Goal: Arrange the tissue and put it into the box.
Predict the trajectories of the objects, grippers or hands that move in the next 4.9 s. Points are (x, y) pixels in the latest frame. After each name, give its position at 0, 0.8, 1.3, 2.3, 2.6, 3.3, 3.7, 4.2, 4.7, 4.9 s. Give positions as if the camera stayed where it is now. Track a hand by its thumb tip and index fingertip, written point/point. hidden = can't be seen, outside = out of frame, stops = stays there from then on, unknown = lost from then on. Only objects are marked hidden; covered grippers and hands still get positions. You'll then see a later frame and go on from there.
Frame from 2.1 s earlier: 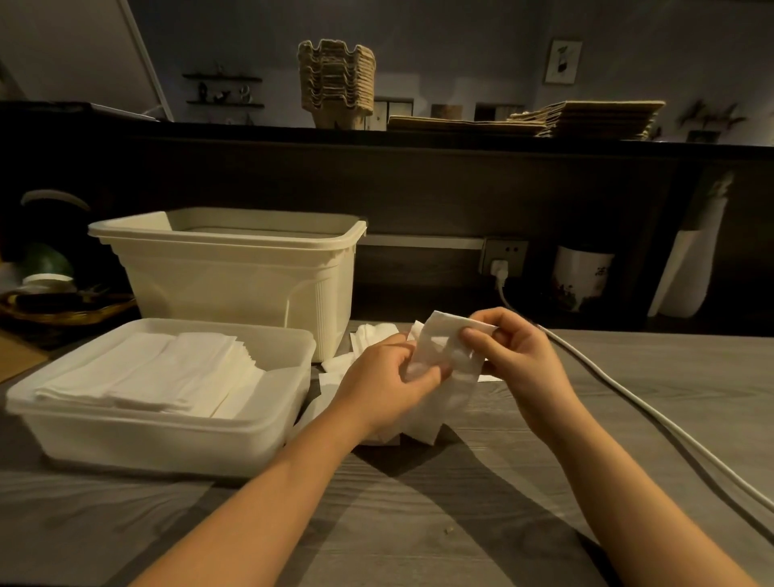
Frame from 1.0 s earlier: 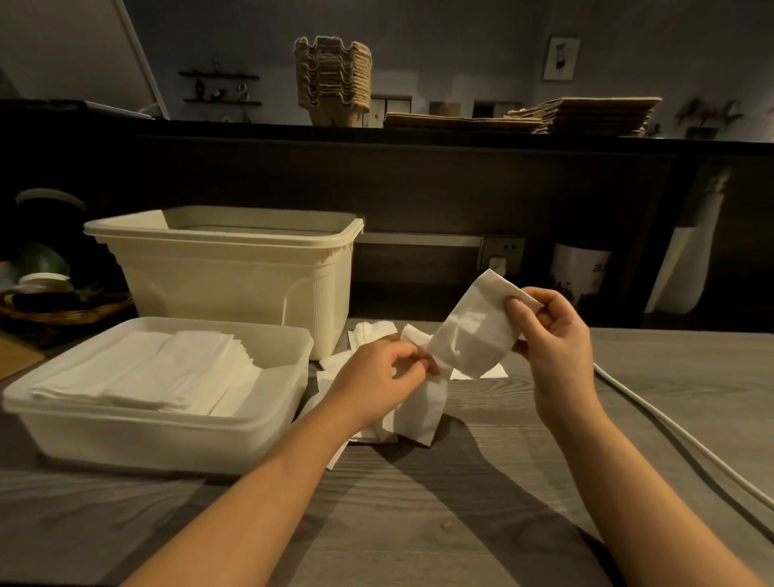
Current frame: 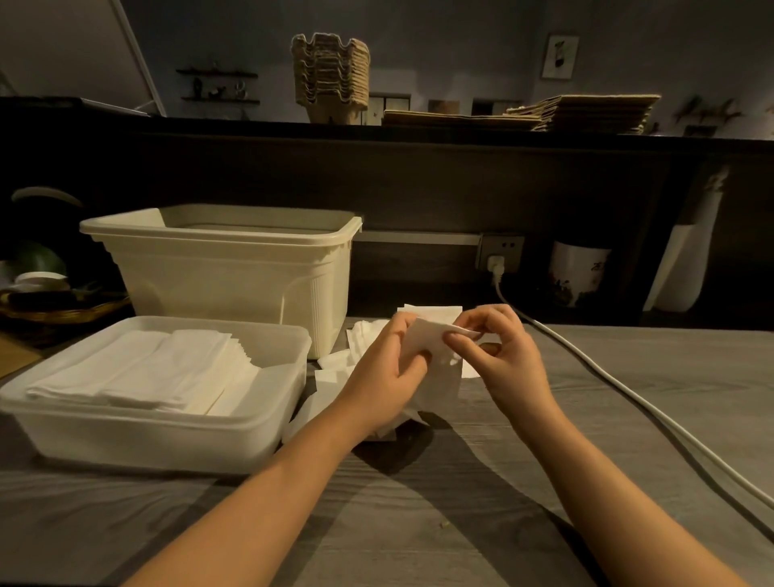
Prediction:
stack of white tissues: (429, 363) (440, 360) (424, 359) (426, 376) (424, 386) (388, 348) (389, 347) (400, 340) (431, 378) (429, 373)
white folded tissue: hidden hidden hidden hidden hidden (473, 383) (487, 394) (461, 354) (436, 374) (435, 372)
left hand: (430, 347)/(433, 321) (446, 351)/(423, 296) (399, 331)/(404, 331) (403, 341)/(412, 340) (429, 349)/(427, 339) (371, 314)/(375, 328) (371, 314)/(375, 321) (389, 321)/(413, 321) (426, 330)/(437, 334) (428, 327)/(437, 327)
right hand: (442, 332)/(451, 327) (459, 319)/(455, 314) (454, 370)/(460, 365) (455, 359)/(450, 345) (440, 357)/(431, 351) (478, 371)/(490, 394) (505, 385)/(512, 377) (484, 358)/(458, 292) (437, 363)/(438, 299) (442, 351)/(444, 301)

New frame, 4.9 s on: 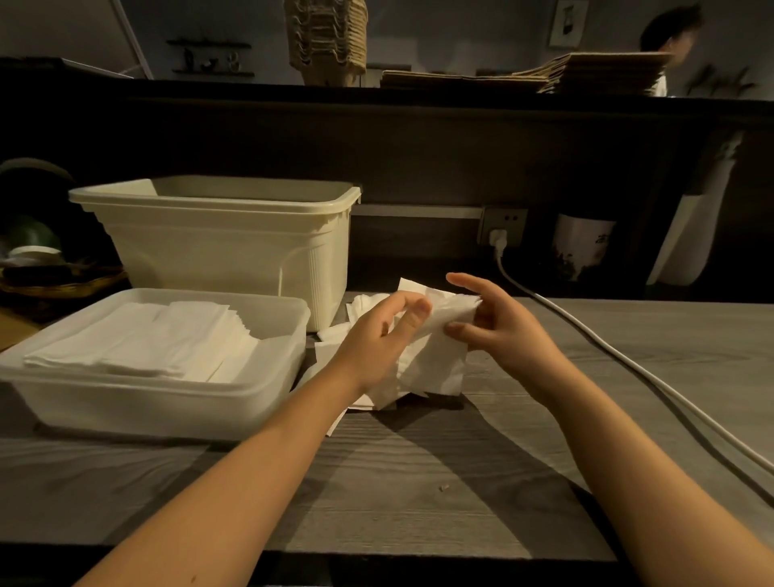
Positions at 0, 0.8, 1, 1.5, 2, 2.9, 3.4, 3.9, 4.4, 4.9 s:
stack of white tissues: (429, 343) (432, 339) (435, 340) (430, 334) (435, 319) (383, 299) (385, 291) (418, 302) (432, 319) (434, 317)
white folded tissue: hidden hidden hidden hidden hidden (450, 345) (475, 359) (445, 335) (437, 316) hidden
left hand: (428, 295)/(437, 297) (439, 316)/(435, 290) (434, 311)/(426, 285) (426, 302)/(425, 253) (428, 314)/(434, 255) (363, 294)/(380, 271) (370, 288)/(394, 256) (412, 314)/(427, 265) (417, 299)/(418, 258) (417, 309)/(412, 258)
right hand: (442, 321)/(445, 270) (448, 305)/(443, 307) (449, 302)/(447, 308) (442, 301)/(441, 295) (457, 297)/(444, 302) (453, 337)/(459, 344) (484, 345)/(484, 331) (450, 316)/(447, 300) (435, 305)/(455, 253) (431, 299)/(431, 294)

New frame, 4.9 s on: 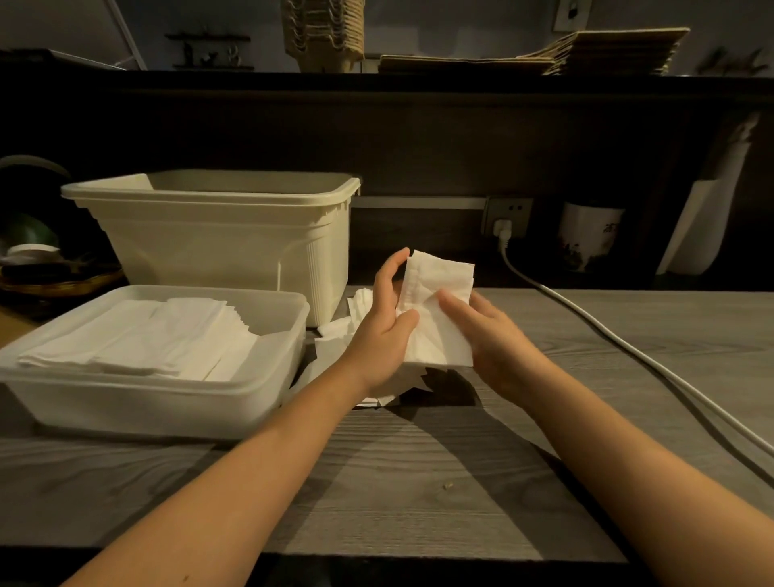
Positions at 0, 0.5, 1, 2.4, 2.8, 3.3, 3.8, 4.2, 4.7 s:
stack of white tissues: (437, 310) (491, 299) (488, 309) (441, 326) (437, 326) (493, 309) (484, 311) (432, 349) (419, 347)
white folded tissue: hidden (391, 335) (398, 325) (438, 307) (441, 315) hidden hidden hidden hidden
white folded tissue: hidden hidden hidden hidden hidden (402, 370) (412, 341) stops
left hand: (418, 302)/(413, 249) (373, 295)/(376, 277) (392, 329)/(396, 315) (433, 312)/(439, 283) (440, 330)/(439, 275) (395, 339)/(383, 320) (408, 306)/(409, 296) (421, 302)/(421, 274) (410, 297)/(389, 283)
right hand: (432, 292)/(433, 286) (479, 286)/(475, 291) (482, 294)/(481, 299) (432, 302)/(413, 305) (468, 273)/(416, 293) (489, 297)/(491, 301) (478, 300)/(479, 302) (424, 315)/(408, 330) (427, 295)/(397, 317)

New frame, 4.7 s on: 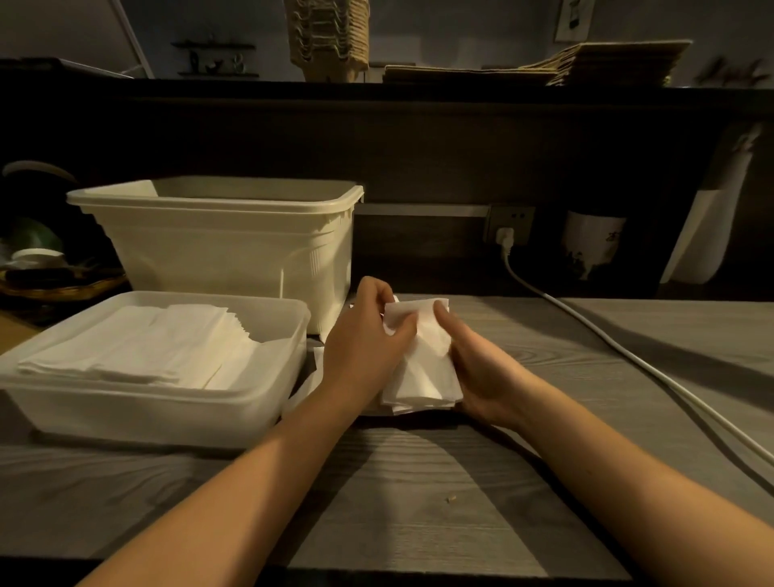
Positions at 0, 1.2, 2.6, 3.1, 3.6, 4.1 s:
stack of white tissues: (422, 356) (485, 323) (434, 347) (480, 325) (483, 326) (500, 322)
loose pile of white tissues: (369, 405) (369, 405) (369, 405) (369, 405) (393, 397) (403, 365)
left hand: (413, 305)/(392, 291) (385, 326)/(396, 313) (421, 320)/(430, 285) (392, 347)/(372, 319) (415, 372)/(408, 343) (421, 345)/(427, 331)
right hand: (430, 303)/(400, 325) (482, 308)/(485, 310) (463, 293)/(409, 313) (478, 310)/(476, 315) (483, 311)/(483, 311) (499, 308)/(498, 309)

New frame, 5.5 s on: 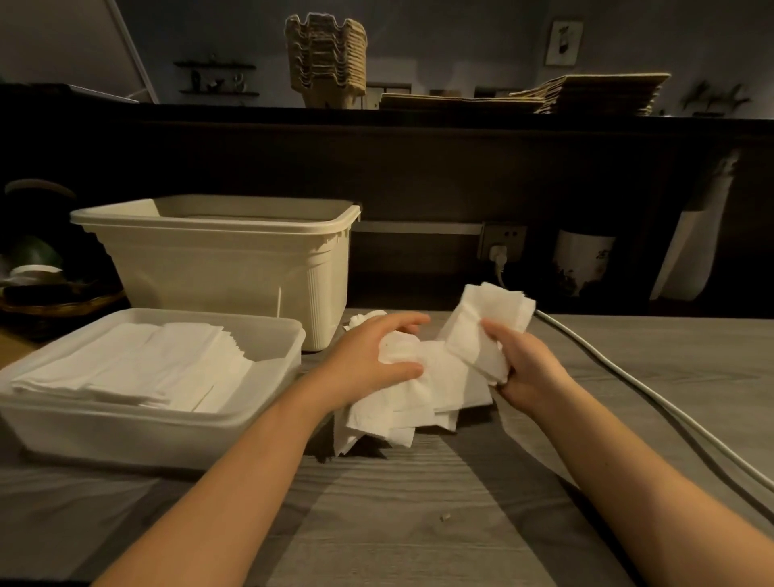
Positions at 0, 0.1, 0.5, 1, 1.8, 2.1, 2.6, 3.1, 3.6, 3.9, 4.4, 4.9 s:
stack of white tissues: (487, 329) (504, 327) (465, 355) (452, 348) (473, 331) (465, 335) (470, 335) (448, 363) (442, 353) (473, 322) (373, 413) (445, 331)
loose pile of white tissues: (411, 387) (406, 366) (409, 332) (400, 381) (385, 394) (374, 388) (377, 387) (382, 326) (401, 398) (387, 372) (370, 320) (397, 305)
left hand: (427, 361)/(434, 309) (421, 337)/(420, 290) (410, 302)/(401, 273) (410, 330)/(405, 313) (395, 341)/(396, 317) (388, 328)/(398, 325) (411, 339)/(410, 345) (383, 291)/(392, 298) (412, 327)/(411, 329) (369, 301)/(372, 305) (316, 284)/(332, 288) (406, 309)/(403, 295)
right hand: (476, 323)/(473, 323) (493, 319)/(493, 320) (451, 333)/(441, 341) (477, 306)/(430, 315) (493, 310)/(474, 315) (477, 309)/(460, 320) (483, 309)/(464, 316) (460, 333)/(440, 347) (435, 335)/(415, 345) (471, 307)/(453, 316) (364, 395)/(357, 364) (446, 324)/(435, 314)

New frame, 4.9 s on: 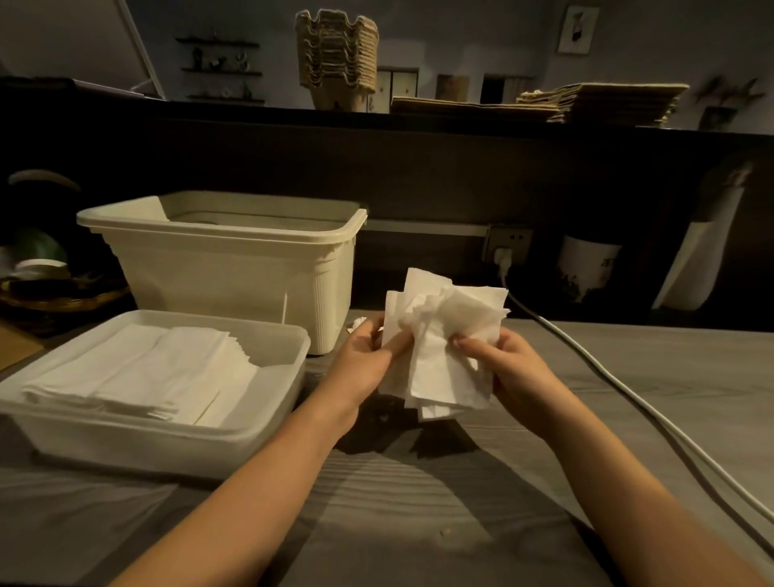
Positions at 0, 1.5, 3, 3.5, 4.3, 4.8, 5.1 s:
stack of white tissues: (450, 347) (452, 369) (426, 352) (426, 367) (428, 369) (428, 370) (430, 376)
loose pile of white tissues: (405, 327) (383, 327) hidden hidden hidden hidden hidden
left hand: (412, 322)/(409, 307) (373, 316)/(372, 303) (408, 341)/(401, 298) (430, 371)/(392, 295) (421, 371)/(408, 315) (425, 385)/(416, 317) (407, 364)/(412, 319)
right hand: (452, 342)/(441, 328) (436, 364)/(438, 341) (443, 361)/(445, 328) (433, 377)/(448, 305) (432, 380)/(437, 320) (419, 388)/(434, 309) (438, 370)/(430, 342)

